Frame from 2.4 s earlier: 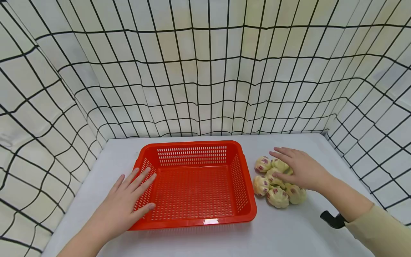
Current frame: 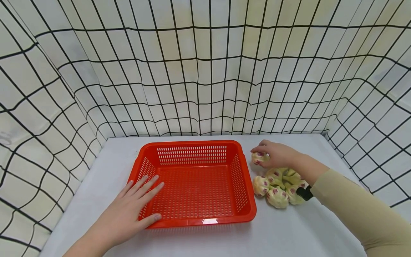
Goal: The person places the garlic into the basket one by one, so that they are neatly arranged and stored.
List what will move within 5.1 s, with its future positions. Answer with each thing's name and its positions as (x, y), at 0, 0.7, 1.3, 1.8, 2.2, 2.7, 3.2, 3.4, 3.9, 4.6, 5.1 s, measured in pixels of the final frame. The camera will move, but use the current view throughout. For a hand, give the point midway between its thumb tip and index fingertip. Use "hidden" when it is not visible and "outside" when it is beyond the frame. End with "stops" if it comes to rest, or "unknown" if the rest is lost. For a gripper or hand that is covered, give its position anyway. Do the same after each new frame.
garlic bulb: (259, 158) (254, 148) (236, 152) (226, 165) (224, 168) (222, 173) (223, 171) (223, 171) (223, 168) stops
right hand: (246, 158) (241, 149) (223, 156) (214, 167) (214, 172) (212, 176) (213, 169) (215, 165) (218, 163) (218, 159) (229, 153)

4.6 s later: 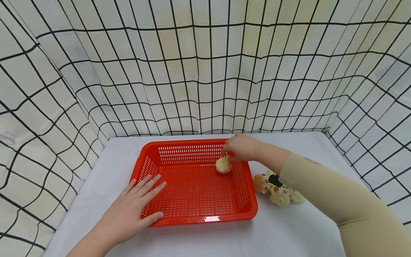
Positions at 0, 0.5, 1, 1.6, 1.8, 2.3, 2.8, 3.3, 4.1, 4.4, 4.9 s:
garlic bulb: (280, 163) (280, 163) (280, 163) (280, 163) (279, 162) (274, 159) (272, 158) (275, 158) (274, 158) (272, 158) (270, 159)
right hand: (219, 158) (229, 152) (256, 155) (269, 160) (269, 162) (264, 159) (261, 157) (263, 157) (265, 158) (262, 157) (257, 157)

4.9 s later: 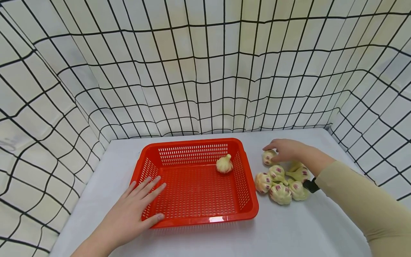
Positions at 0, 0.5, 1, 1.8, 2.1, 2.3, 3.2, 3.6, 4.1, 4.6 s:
garlic bulb: (270, 158) (267, 158) (269, 157) (270, 157) (271, 158) (270, 158) (270, 154) (266, 145) (252, 137) (222, 140)
right hand: (258, 156) (255, 155) (258, 155) (258, 156) (262, 151) (265, 149) (264, 146) (258, 137) (244, 128) (212, 132)

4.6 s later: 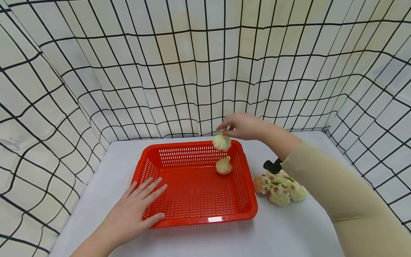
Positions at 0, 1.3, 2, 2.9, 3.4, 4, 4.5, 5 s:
garlic bulb: (222, 141) (207, 167) stops
right hand: (213, 134) (197, 159) (195, 159) (222, 142) (254, 148) (282, 155) (284, 160) (278, 158)

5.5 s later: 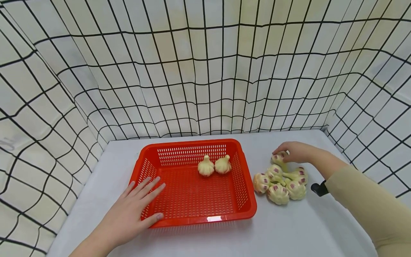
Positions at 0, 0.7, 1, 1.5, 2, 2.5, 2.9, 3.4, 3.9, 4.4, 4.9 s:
garlic bulb: (279, 158) (277, 158) (277, 158) (277, 159) (276, 158) (272, 157) (268, 157) (264, 158) stops
right hand: (268, 158) (267, 155) (269, 155) (267, 155) (263, 155) (260, 155) (256, 156) (252, 159) (254, 156) (261, 155) (262, 155)

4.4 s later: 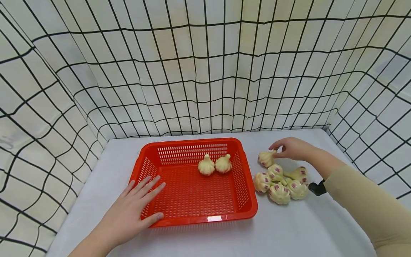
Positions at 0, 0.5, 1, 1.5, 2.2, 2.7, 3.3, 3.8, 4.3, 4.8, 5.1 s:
garlic bulb: (266, 159) (266, 159) (265, 152) (260, 138) (222, 137) (195, 152) (190, 165) stops
right hand: (262, 155) (263, 154) (263, 146) (259, 132) (219, 129) (190, 144) (181, 157) (181, 160) (179, 159) (184, 148) (194, 142)

